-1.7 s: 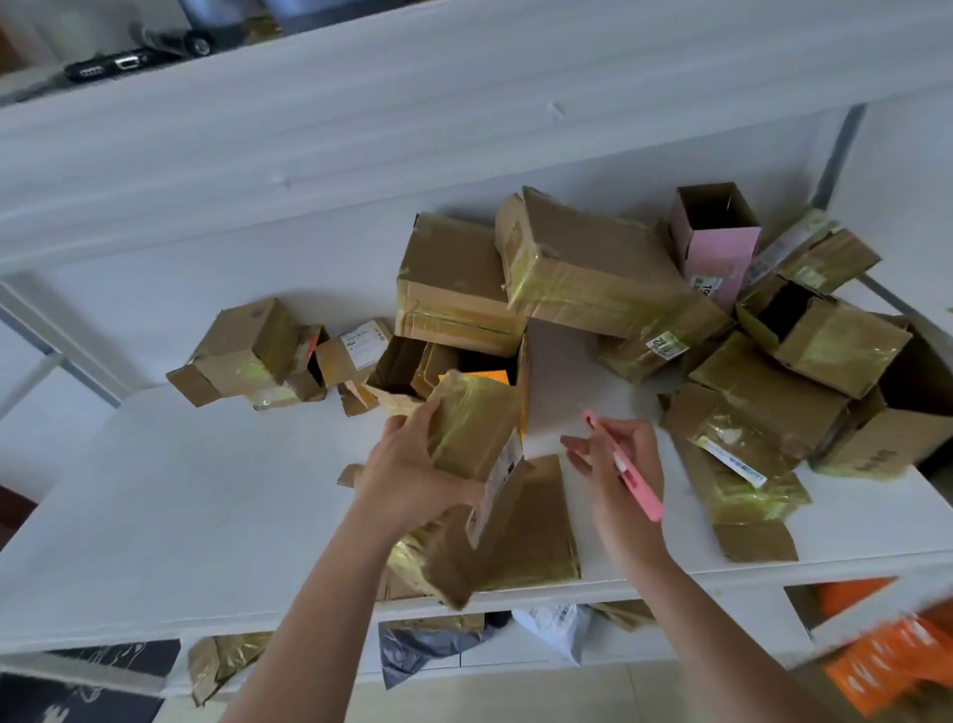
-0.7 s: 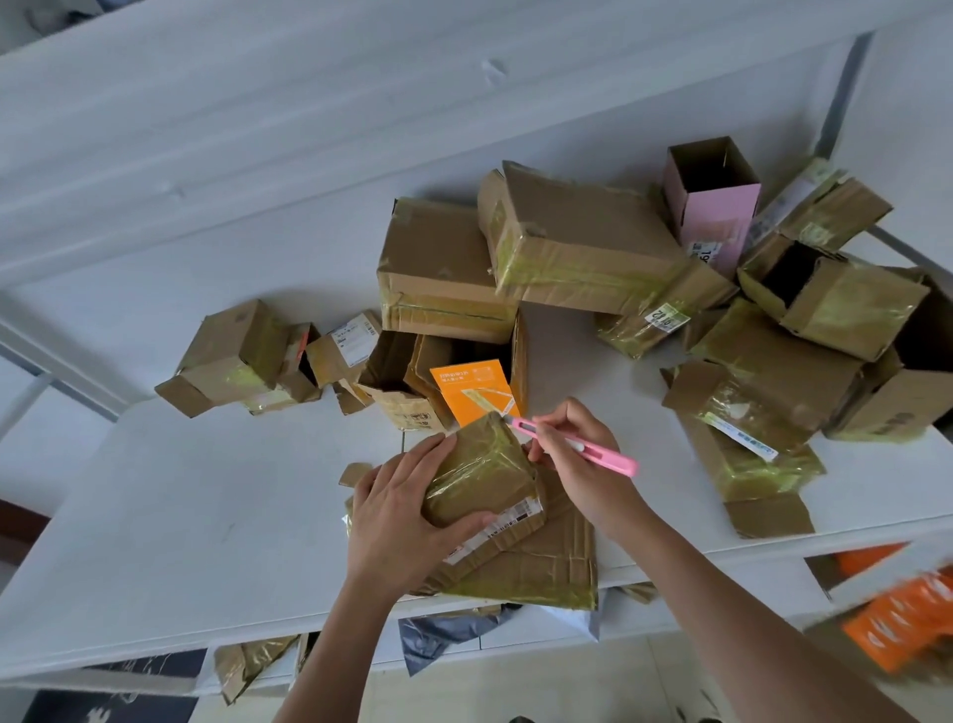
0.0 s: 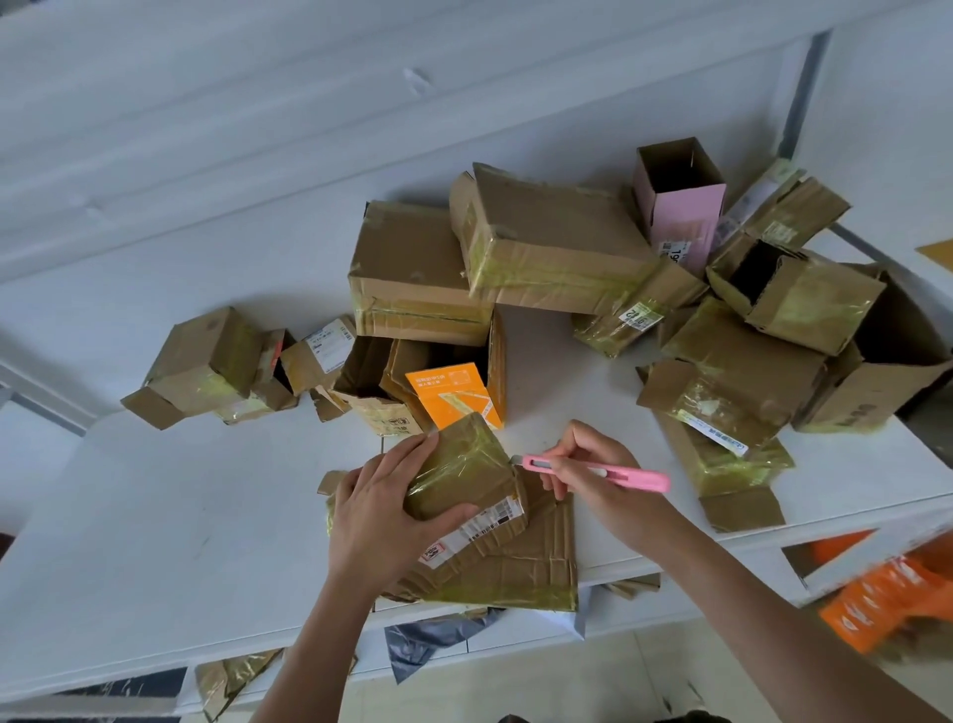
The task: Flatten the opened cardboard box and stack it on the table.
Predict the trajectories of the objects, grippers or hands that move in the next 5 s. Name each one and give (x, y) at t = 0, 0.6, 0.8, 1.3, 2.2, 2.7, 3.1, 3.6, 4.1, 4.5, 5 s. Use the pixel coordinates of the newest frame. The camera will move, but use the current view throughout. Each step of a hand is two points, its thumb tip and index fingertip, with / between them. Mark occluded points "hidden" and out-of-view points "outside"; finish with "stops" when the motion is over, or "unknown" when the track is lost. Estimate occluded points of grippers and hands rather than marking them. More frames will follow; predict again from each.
taped cardboard box with 3004 label: (447, 496) (446, 504) (446, 504) (453, 510) (453, 507) (458, 523) (463, 536) (460, 536) (461, 540) (465, 558) (468, 542)
pink utility knife: (599, 473) (558, 446) (559, 448) (582, 491) (598, 490) (600, 471) stops
left hand: (474, 503)/(433, 426) (476, 511)/(434, 435) (477, 513)/(438, 436) (486, 528)/(446, 445) (482, 521)/(439, 439) (470, 511)/(439, 451) (466, 524)/(450, 479) (451, 506)/(454, 479) (453, 503)/(459, 480) (439, 500)/(445, 483) (465, 555)/(438, 455)
right hand: (549, 460)/(558, 472) (514, 432)/(520, 443) (513, 434)/(527, 444) (531, 477)/(548, 488) (609, 484)/(595, 439) (488, 466)/(490, 433) (486, 498)/(503, 446) (472, 499)/(501, 441) (491, 516)/(505, 448) (524, 577)/(511, 463) (517, 498)/(511, 462)

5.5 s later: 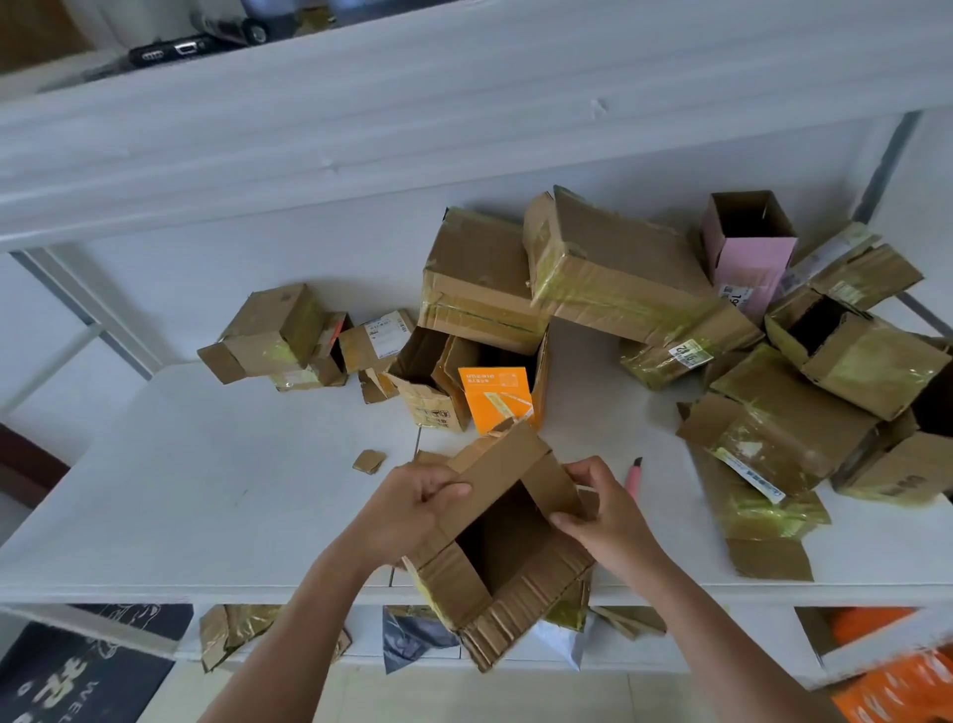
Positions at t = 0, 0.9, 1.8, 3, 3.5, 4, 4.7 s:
taped cardboard box with 3004 label: (499, 540) (449, 526) (397, 542) (442, 512) (411, 549) (414, 545) (425, 544)
flat brown cardboard sheet: (572, 602) (572, 602) (572, 602) (572, 602) (572, 602) (572, 602) (381, 585)
left hand: (468, 487)/(468, 507) (427, 518)/(370, 472) (285, 579)/(320, 566) (380, 512)/(347, 509) (396, 528)/(356, 505) (393, 538)/(356, 511) (388, 563)/(355, 586)
right hand: (548, 513)/(560, 476) (530, 521)/(511, 474) (431, 550)/(442, 515) (450, 536)/(471, 498) (435, 522)/(449, 490) (460, 512)/(460, 477) (467, 519)/(484, 474)

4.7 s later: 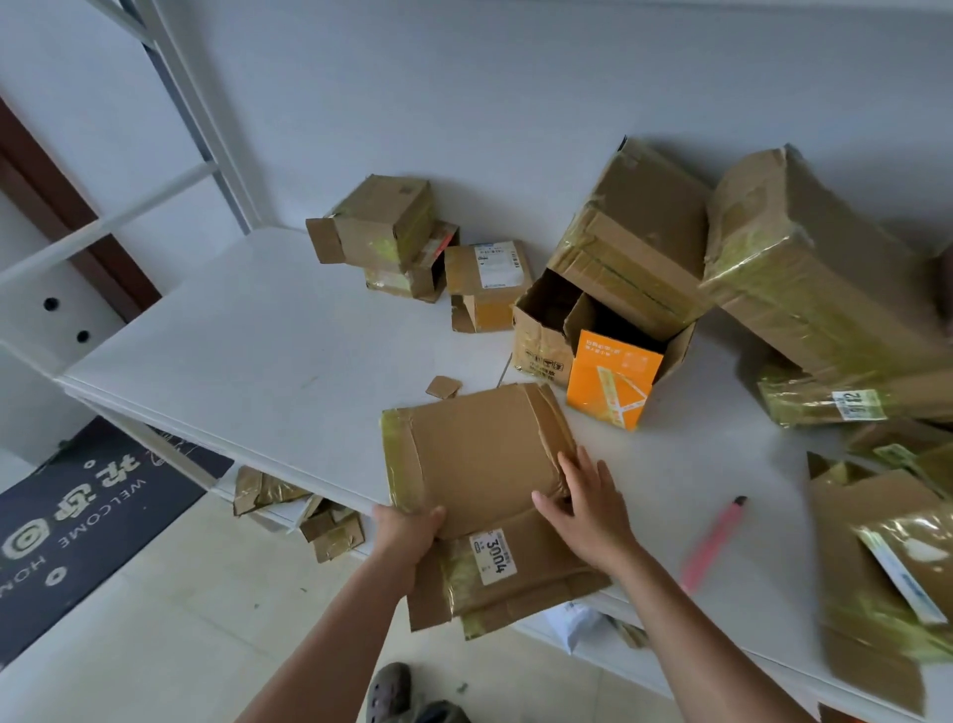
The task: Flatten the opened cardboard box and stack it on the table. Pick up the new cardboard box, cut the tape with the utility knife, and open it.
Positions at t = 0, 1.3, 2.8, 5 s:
taped cardboard box with 3004 label: (484, 499) (240, 392) (179, 319) (244, 291)
flat brown cardboard sheet: (524, 602) (196, 488) (145, 314) hidden
left hand: (442, 504)/(403, 513) (152, 419)/(177, 434) (121, 330)/(108, 338) (334, 220)/(338, 226)
right hand: (536, 492)/(562, 450) (290, 397)/(322, 379) (204, 334)/(250, 325) (383, 248)/(417, 237)

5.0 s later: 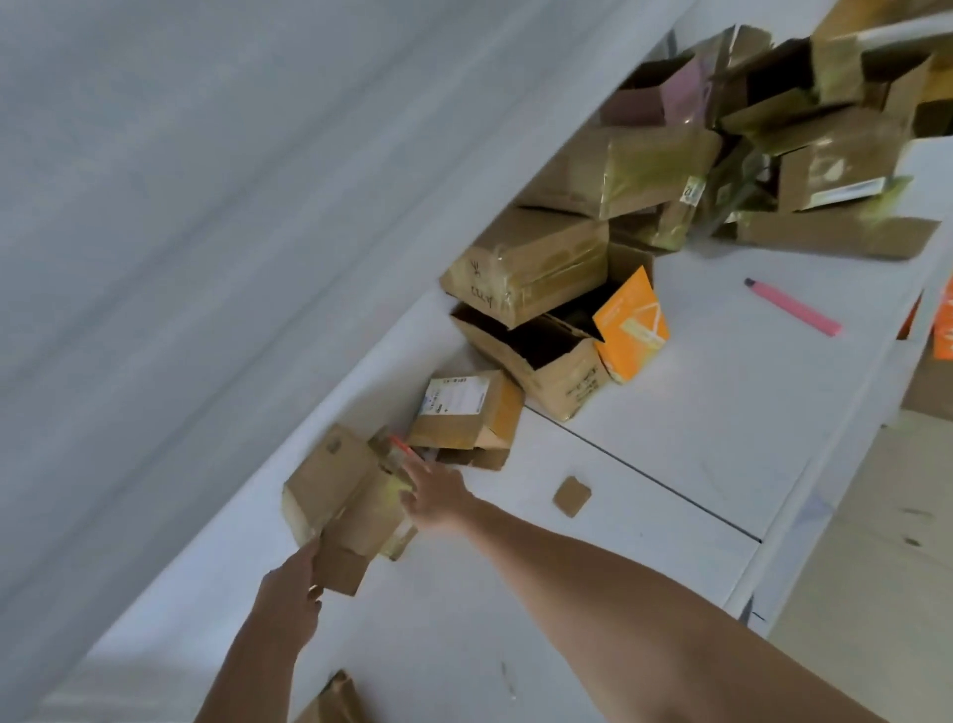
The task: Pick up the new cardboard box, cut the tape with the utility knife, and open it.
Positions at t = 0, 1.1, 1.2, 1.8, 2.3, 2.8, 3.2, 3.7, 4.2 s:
pink utility knife: (794, 307) (794, 307) (794, 307) (794, 307) (794, 307) (790, 299) (741, 254) (748, 262) (741, 288)
small cardboard box with yellow tape: (345, 499) (627, 491) (671, 472) (788, 390) (735, 345) (731, 356) (745, 348) (755, 350) (756, 354)
left hand: (322, 542)/(322, 548) (568, 577)/(565, 588) (582, 543)/(577, 549) (761, 372)/(731, 390) (694, 331)/(672, 346) (691, 336)/(666, 354) (711, 338)/(681, 355) stops
right hand: (397, 488)/(399, 450) (644, 503)/(670, 433) (693, 490)/(715, 414) (865, 398)/(855, 319) (793, 328)/(770, 281) (769, 303)/(778, 302) (726, 253)/(703, 261) (717, 282)/(706, 287) (716, 316)/(717, 310)

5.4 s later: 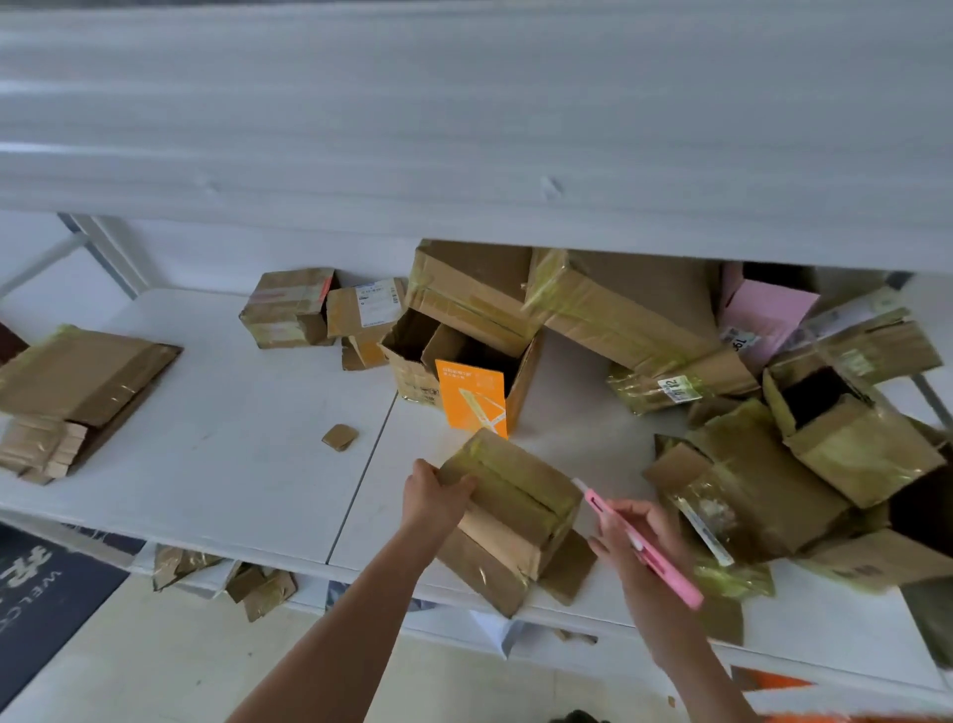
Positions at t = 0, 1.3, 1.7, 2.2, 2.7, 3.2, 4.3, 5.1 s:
pink utility knife: (643, 547) (603, 512) (598, 513) (606, 536) (612, 569) (586, 483) (596, 507) (603, 522)
small cardboard box with yellow tape: (509, 510) (489, 504) (487, 502) (488, 506) (488, 508) (496, 508) (497, 525) (488, 504)
left hand: (470, 474)/(447, 478) (473, 508)/(450, 463) (472, 508)/(449, 462) (474, 506)/(448, 463) (475, 508)/(450, 464) (479, 504)/(428, 451) (491, 538)/(486, 445) (490, 509)/(470, 445)
right hand: (602, 511)/(608, 511) (577, 486)/(572, 487) (571, 487)/(570, 491) (572, 512)/(572, 516) (576, 542)/(578, 552) (563, 458)/(564, 466) (578, 473)/(575, 471) (573, 492)/(568, 498)

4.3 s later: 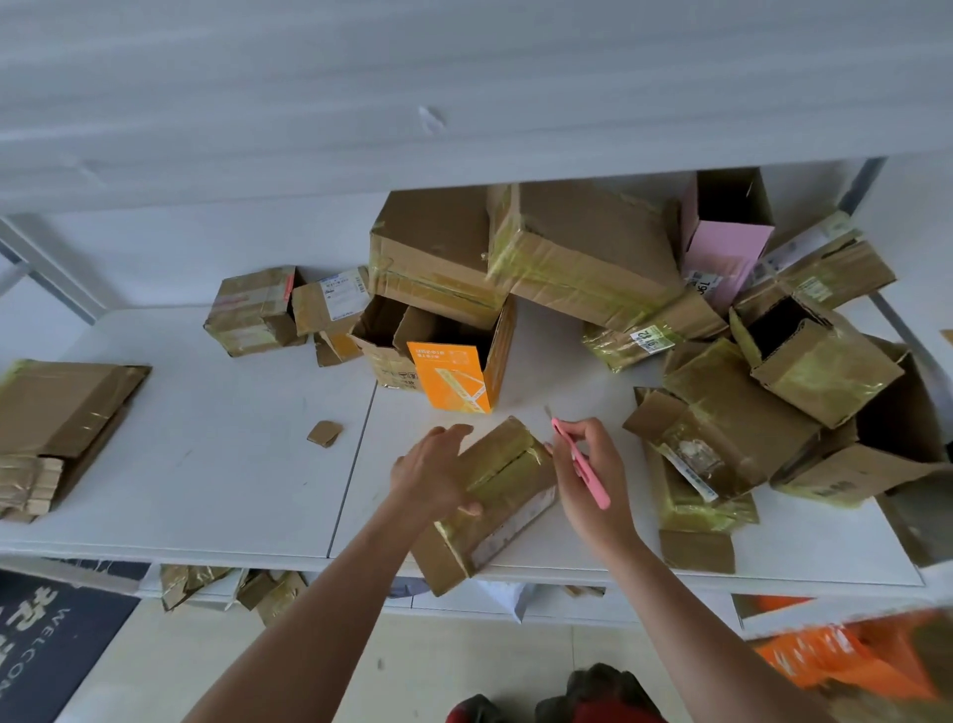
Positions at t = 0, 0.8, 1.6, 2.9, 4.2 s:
pink utility knife: (581, 464) (589, 477) (583, 470) (558, 502) (557, 472)
small cardboard box with yellow tape: (488, 495) (477, 476) (477, 476) (471, 474) (447, 457)
left hand: (483, 508)/(468, 419) (480, 481)/(453, 422) (480, 481)/(452, 422) (487, 471)/(427, 414) (448, 473)/(419, 420)
right hand: (558, 433)/(557, 432) (557, 452)/(553, 458) (550, 448)/(544, 454) (572, 487)/(554, 456) (439, 467)/(450, 403)

